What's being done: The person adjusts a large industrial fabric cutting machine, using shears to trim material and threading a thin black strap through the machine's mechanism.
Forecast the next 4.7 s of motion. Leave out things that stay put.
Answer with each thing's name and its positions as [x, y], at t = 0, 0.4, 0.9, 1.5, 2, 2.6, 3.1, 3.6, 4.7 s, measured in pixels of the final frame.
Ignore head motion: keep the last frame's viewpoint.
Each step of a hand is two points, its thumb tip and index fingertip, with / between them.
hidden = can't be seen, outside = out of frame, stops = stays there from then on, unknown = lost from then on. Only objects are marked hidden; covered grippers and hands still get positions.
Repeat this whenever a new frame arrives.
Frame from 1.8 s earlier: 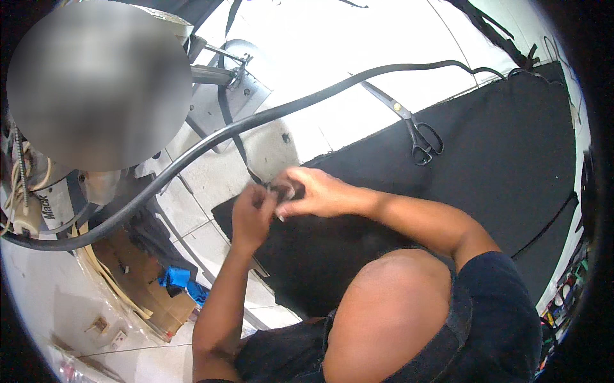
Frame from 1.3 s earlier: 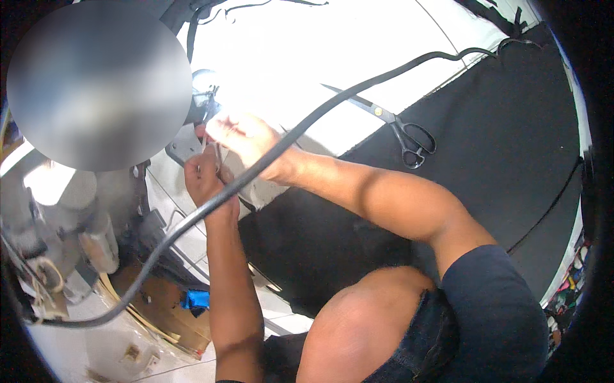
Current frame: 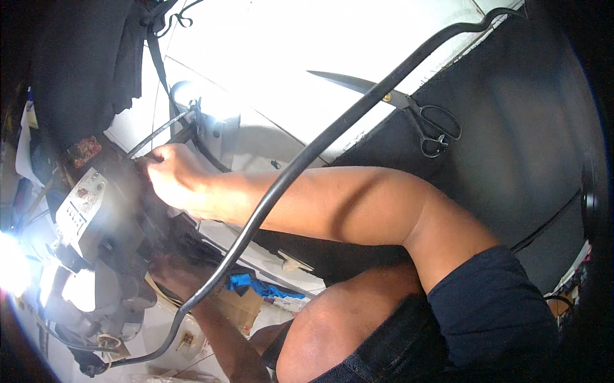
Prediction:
left hand: [162, 256]/[153, 253] [159, 246]/[154, 233] [176, 229]/[169, 218] [153, 252]/[152, 224] [162, 261]/[152, 222] [170, 260]/[150, 225] [157, 239]/[150, 218] [153, 240]/[146, 215] [144, 243]/[144, 203]
right hand: [146, 162]/[145, 177] [144, 157]/[141, 173] [142, 157]/[138, 170] [145, 162]/[142, 164] [147, 169]/[142, 157] [142, 155]/[138, 155] [146, 157]/[141, 148] [143, 167]/[136, 158] [149, 168]/[140, 152]

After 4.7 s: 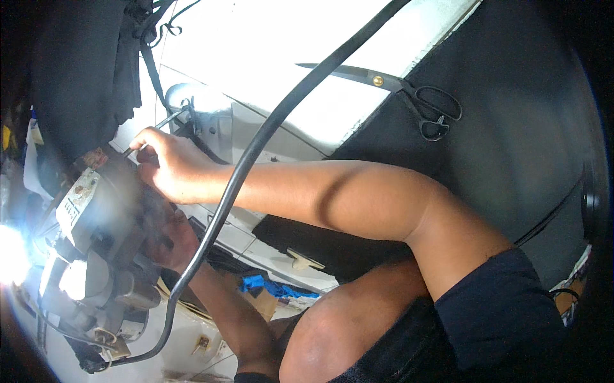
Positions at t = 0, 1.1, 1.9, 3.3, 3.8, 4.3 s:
small abrasive sharpening belt loop: [137, 158] [150, 159] [136, 161] [138, 164] [135, 168] [145, 175]
left hand: [147, 244]/[147, 205] [184, 241]/[183, 236] [164, 253]/[160, 238] [174, 216]/[174, 197] [150, 186]/[153, 161] [152, 190]/[154, 185]
right hand: [145, 169]/[137, 155] [156, 165]/[160, 152] [139, 160]/[133, 160] [145, 176]/[136, 157] [143, 179]/[137, 165] [143, 178]/[134, 158]

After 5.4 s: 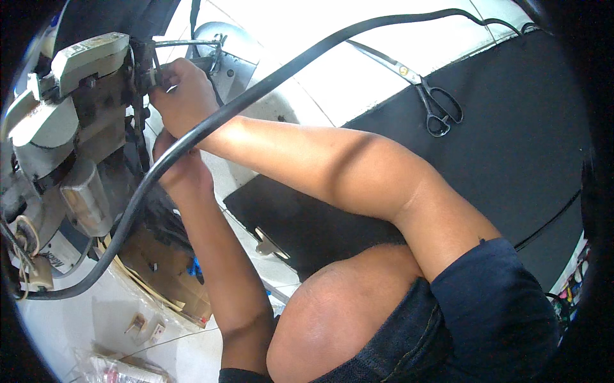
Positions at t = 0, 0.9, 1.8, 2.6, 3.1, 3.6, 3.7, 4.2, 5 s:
small abrasive sharpening belt loop: [156, 79] [155, 70] [149, 73] [150, 82] [150, 82] [144, 78] [143, 75] [146, 58] [147, 57]
left hand: [158, 138]/[166, 124] [157, 166]/[151, 164] [117, 199]/[112, 196] [112, 190]/[106, 181] [113, 186]/[112, 175] [111, 187]/[121, 182] [109, 187]/[121, 186] [119, 184]/[116, 178] [122, 187]/[114, 182]
right hand: [155, 92]/[164, 79] [148, 87]/[155, 57] [158, 62]/[147, 58] [161, 58]/[149, 60] [155, 50]/[144, 52] [150, 45]/[140, 50] [148, 44]/[139, 48] [148, 30]/[140, 36] [152, 77]/[153, 76]

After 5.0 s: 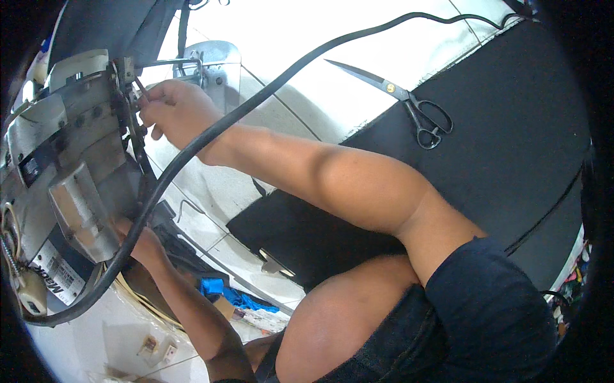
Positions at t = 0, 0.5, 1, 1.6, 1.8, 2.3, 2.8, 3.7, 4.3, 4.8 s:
left hand: [126, 214]/[119, 209] [120, 214]/[119, 207] [117, 216]/[119, 208] [120, 212]/[119, 207] [116, 212]/[126, 208] [118, 212]/[117, 210] [114, 206]/[106, 198] [107, 205]/[113, 191] [108, 202]/[110, 188] [108, 203]/[108, 192]
right hand: [149, 112]/[150, 109] [153, 103]/[161, 103] [156, 109]/[161, 107] [161, 105]/[165, 89] [159, 106]/[161, 90] [151, 113]/[151, 105] [144, 117]/[149, 107] [143, 113]/[146, 104] [142, 111]/[142, 105] [146, 109]/[153, 104]

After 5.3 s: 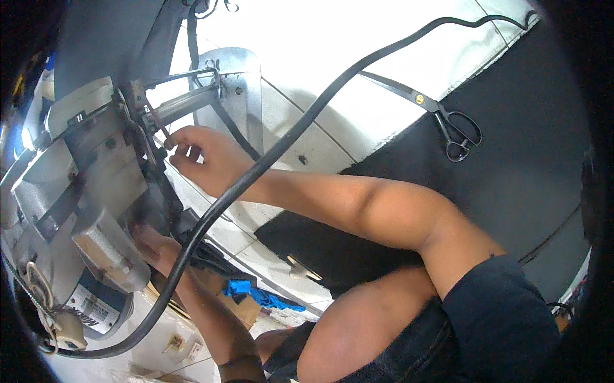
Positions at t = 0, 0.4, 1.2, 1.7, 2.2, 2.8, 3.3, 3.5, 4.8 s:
small abrasive sharpening belt loop: [159, 124] [159, 126] [156, 134] [155, 130] [149, 124] [150, 121] [148, 130] [154, 121] [155, 128]
left hand: [144, 224]/[131, 218] [153, 182]/[130, 183] [156, 171]/[133, 170] [155, 179]/[132, 176] [156, 176]/[135, 173] [167, 173]/[132, 174] [164, 176]/[130, 172] [163, 175]/[133, 173] [155, 179]/[136, 178]
right hand: [177, 157]/[176, 148] [178, 153]/[172, 147] [170, 171]/[156, 159] [171, 149]/[174, 144] [158, 124]/[164, 124] [157, 118]/[165, 125] [161, 138]/[165, 140] [160, 123]/[163, 129] [175, 157]/[164, 139]

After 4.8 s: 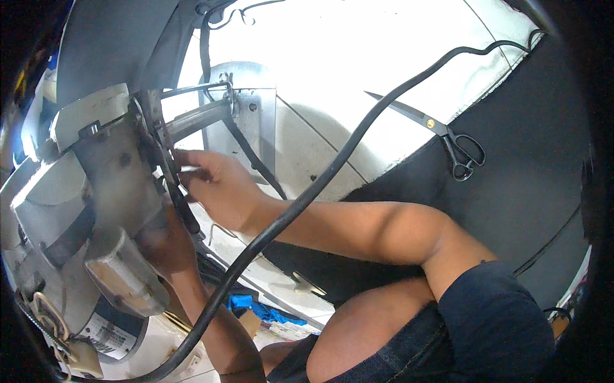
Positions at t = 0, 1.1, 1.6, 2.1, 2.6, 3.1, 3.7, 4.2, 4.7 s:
industrial fabric cutting machine: [107, 199] [107, 199] [107, 199] [101, 227] [110, 165] [164, 43] outside outside outside
thin black fabric strap: [243, 144] [243, 144] [243, 144] [243, 144] [306, 167] [236, 164] [183, 179] [212, 195] [208, 197]
left hand: [164, 197]/[143, 194] [168, 193]/[140, 198] [169, 219]/[156, 215] [192, 212]/[206, 210] [307, 174]/[293, 173] [246, 187]/[244, 183] [176, 184]/[168, 178] [212, 193]/[211, 192] [269, 259]/[266, 247]
right hand: [188, 175]/[175, 155] [173, 147]/[178, 152] [241, 151]/[251, 147] [342, 234]/[344, 215] [225, 243]/[231, 173] [273, 160]/[319, 147] [373, 53]/[284, 14] [353, 27]/[306, 13] [455, 134]/[466, 104]

